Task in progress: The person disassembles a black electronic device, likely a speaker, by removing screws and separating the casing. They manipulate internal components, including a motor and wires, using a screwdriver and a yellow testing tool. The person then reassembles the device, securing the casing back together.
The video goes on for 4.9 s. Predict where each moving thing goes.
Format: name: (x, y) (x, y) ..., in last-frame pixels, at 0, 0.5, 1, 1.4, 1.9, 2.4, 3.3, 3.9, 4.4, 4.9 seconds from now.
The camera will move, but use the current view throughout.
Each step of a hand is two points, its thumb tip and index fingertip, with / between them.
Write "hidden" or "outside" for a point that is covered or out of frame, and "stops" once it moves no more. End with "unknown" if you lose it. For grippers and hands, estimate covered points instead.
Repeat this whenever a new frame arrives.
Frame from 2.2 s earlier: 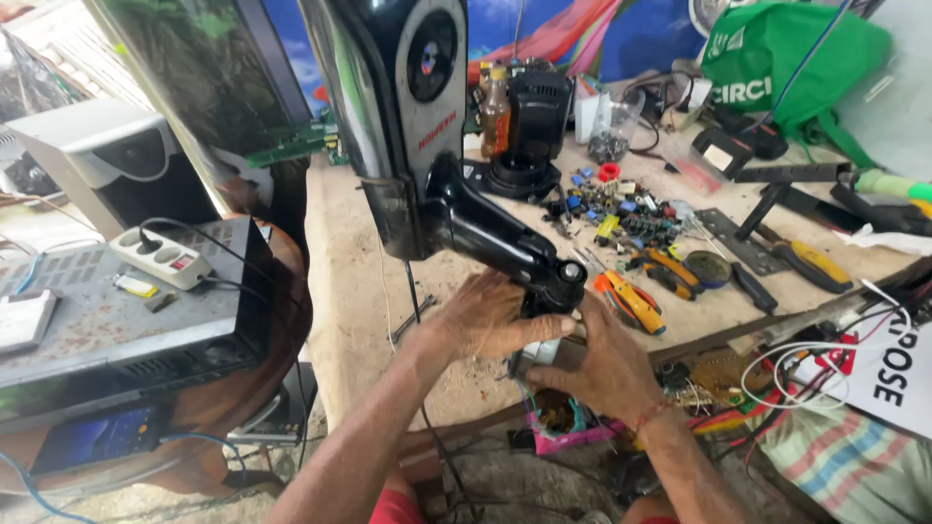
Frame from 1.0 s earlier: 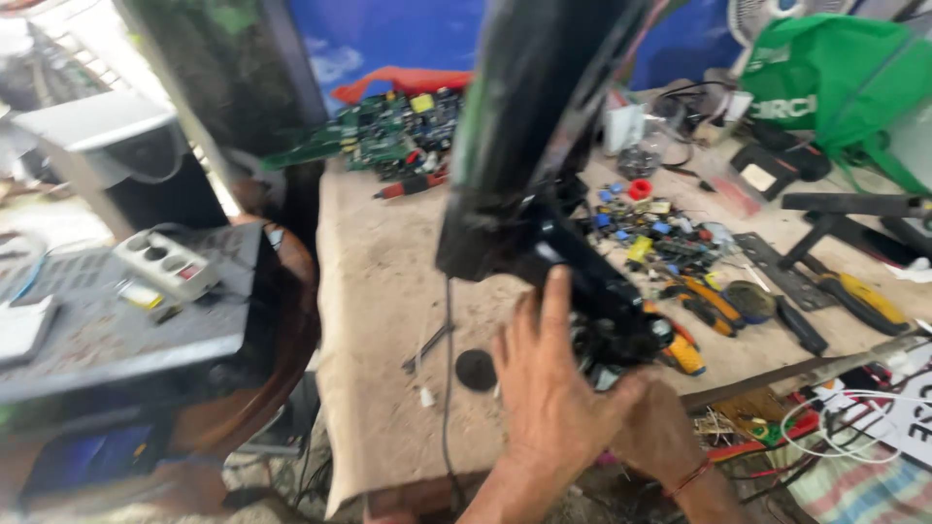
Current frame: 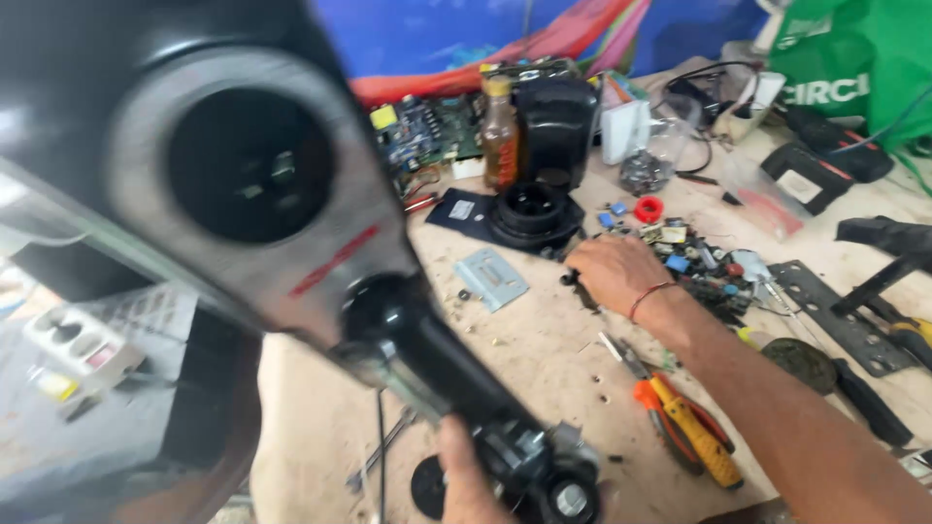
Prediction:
black Maspion fan body with motor: (342, 277) (385, 278) (401, 291) (405, 290) (407, 294) (407, 298) (433, 289) (420, 298) (379, 291) (402, 290)
small black plastic cap: (572, 277) (615, 426) outside (674, 523) outside outside outside outside (596, 501) hidden
left hand: (529, 367)/(408, 338) (615, 510)/(472, 428) outside/(483, 439) outside/(482, 444) outside/(492, 443) outside/(489, 456) outside/(512, 442) outside/(489, 491) outside/(467, 446) outside/(654, 511)
right hand: (565, 283)/(554, 266) (634, 452)/(628, 400) outside/(674, 491) outside/(676, 487) outside outside outside outside/(632, 515) outside/(620, 479) outside/(599, 485)

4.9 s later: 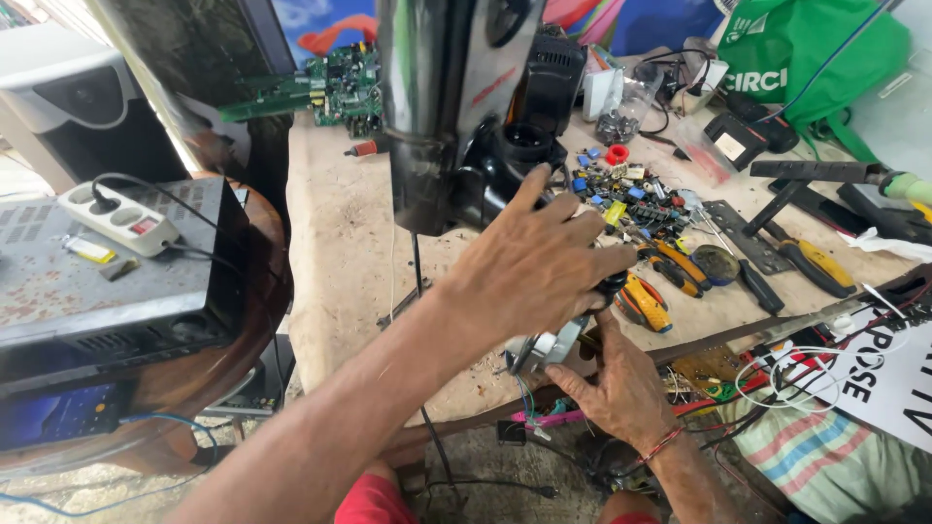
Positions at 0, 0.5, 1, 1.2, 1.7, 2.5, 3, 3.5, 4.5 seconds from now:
black Maspion fan body with motor: (469, 124) (512, 133) (499, 135) (492, 141) (443, 158) (410, 168) (389, 150) (283, 219) (268, 257)
small black plastic cap: hidden hidden hidden hidden hidden hidden hidden (539, 258) (497, 279)
left hand: (599, 313)/(628, 251) (651, 269)/(634, 234) (642, 263)/(628, 223) (630, 280)/(626, 232) (585, 304)/(598, 272) (581, 324)/(589, 274) (573, 289)/(578, 240) (538, 290)/(518, 262) (480, 295)/(486, 287)
right hand: (551, 366)/(582, 297) (563, 346)/(572, 305) (565, 347)/(573, 315) (568, 355)/(576, 316) (558, 365)/(571, 303) (556, 369)/(568, 317) (557, 350)/(574, 298) (559, 349)/(555, 294) (497, 235)/(493, 234)

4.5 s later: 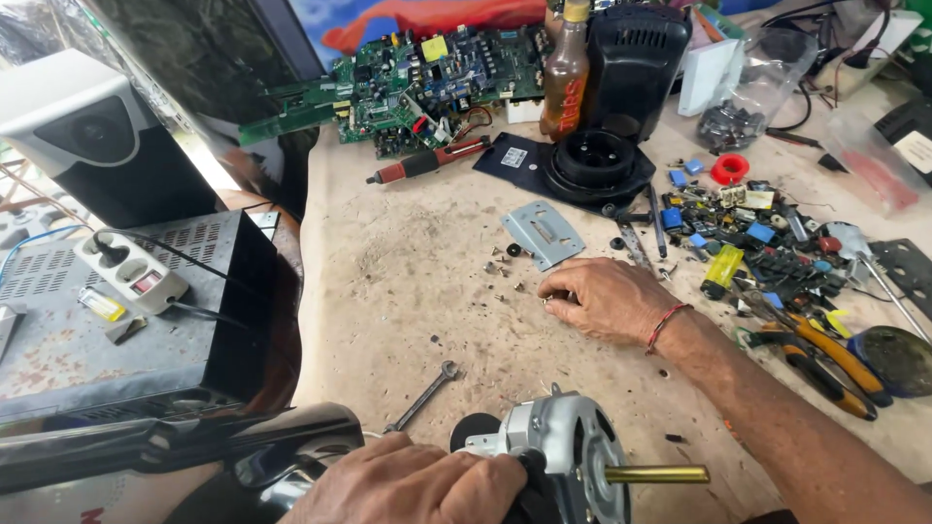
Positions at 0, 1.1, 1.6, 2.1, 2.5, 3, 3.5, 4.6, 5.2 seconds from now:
black Maspion fan body with motor: (146, 480) hidden hidden (144, 469) (155, 480) (138, 502) (171, 490) (230, 498) (248, 475)
small black plastic cap: (530, 466) hidden hidden (534, 463) (531, 449) (528, 431) (581, 424) (656, 471) (658, 466)
small metal screw: hidden hidden hidden (495, 237) (606, 291) (757, 390) (664, 507) (652, 507) (643, 486)
right hand: (550, 305)/(545, 297) (504, 273)/(497, 266) (522, 255)/(514, 263) (493, 247)/(501, 247) (602, 305)/(598, 290) (771, 421)/(746, 371) outside/(668, 505) (668, 519)/(662, 504) (665, 509)/(659, 483)

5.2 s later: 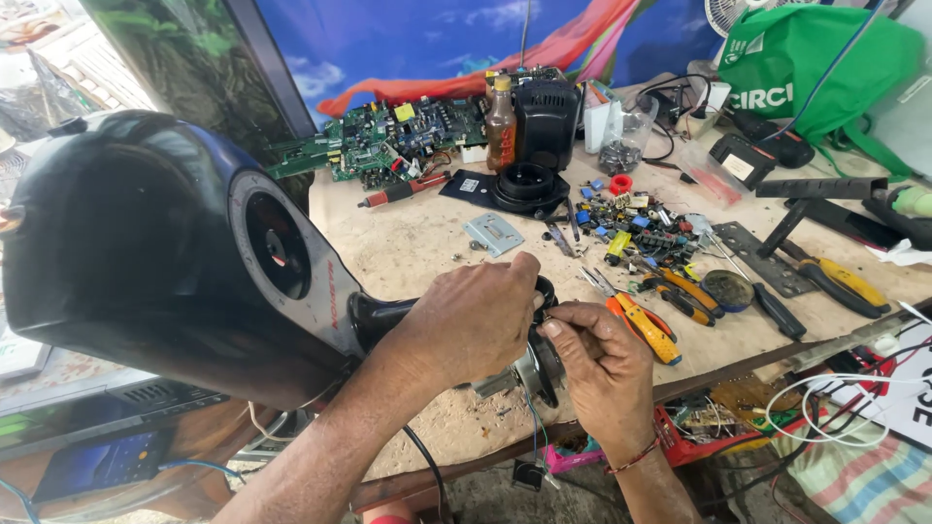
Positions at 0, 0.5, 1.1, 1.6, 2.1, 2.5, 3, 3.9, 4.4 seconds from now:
yellow-handled screwdriver: (648, 327) (648, 327) (647, 329) (646, 329) (725, 418) (674, 442) (648, 434) (635, 439) (635, 440)
left hand: (529, 305)/(514, 296) (543, 311)/(542, 327) (522, 322)/(545, 330) (534, 312)/(538, 329) (542, 310)/(542, 321) (545, 303)/(546, 319) (542, 305)/(547, 321) (548, 314)/(552, 319) (553, 317)/(558, 320)
right hand: (553, 326)/(551, 317) (549, 329)/(571, 316) (578, 325)/(587, 312) (658, 351)/(671, 335) (746, 456)/(757, 428) (687, 466)/(726, 457) (650, 469)/(688, 463) (637, 469)/(670, 448) (642, 479)/(679, 459)

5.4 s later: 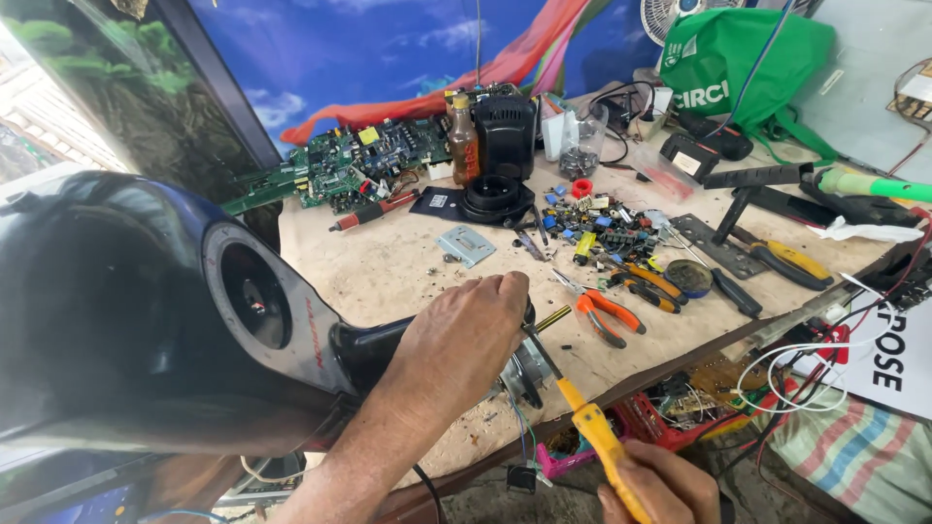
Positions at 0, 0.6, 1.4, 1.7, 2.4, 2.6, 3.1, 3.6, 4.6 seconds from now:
black Maspion fan body with motor: (309, 357) (312, 366) (315, 364) (325, 373) (325, 384) stops
yellow-handled screwdriver: (600, 437) (608, 436) (612, 445) (603, 428) (599, 437) (594, 423) (588, 419) (591, 426) (587, 446)
left hand: (516, 338)/(511, 311) (485, 327)/(514, 314) (495, 326)/(518, 315) (496, 338)/(524, 317) (498, 342)/(524, 320) (498, 341)/(524, 322) (506, 341)/(526, 321) (513, 339)/(530, 311) (530, 404)/(532, 309)
right hand: (606, 481)/(630, 465) (647, 466)/(652, 425) (646, 435)/(598, 447) (606, 444)/(617, 409) (590, 446)/(585, 427) (593, 438)/(607, 387) (594, 435)/(601, 391) (598, 435)/(592, 399) (595, 439)/(570, 400)

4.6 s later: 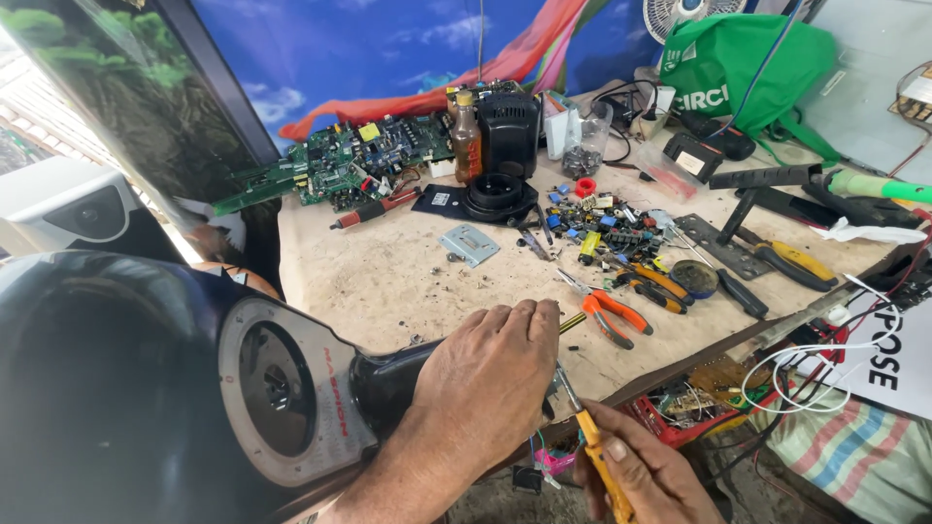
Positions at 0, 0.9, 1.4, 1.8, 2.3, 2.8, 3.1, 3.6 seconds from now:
black Maspion fan body with motor: (332, 396) (335, 394) (327, 394) (305, 332) (305, 329) (315, 304) (402, 231) (434, 162)
small black plastic cap: hidden (543, 331) (533, 325) (523, 319) (521, 320) (518, 312) (569, 306) hidden
yellow-handled screwdriver: (597, 454) (615, 368) (561, 353) (559, 361) (557, 361) (555, 369) (572, 358) (601, 340)
left hand: (540, 412)/(544, 315) (524, 356)/(522, 276) (520, 365)/(495, 336) (520, 363)/(487, 311) (565, 396)/(524, 338) (478, 331)/(447, 321) (551, 293)/(470, 285) (511, 307)/(496, 286)
right hand: (607, 447)/(578, 406) (571, 389)/(583, 347) (515, 386)/(532, 338) (513, 398)/(537, 338) (528, 398)/(540, 330) (512, 400)/(539, 332) (537, 402)/(532, 398) (603, 360)/(591, 330)

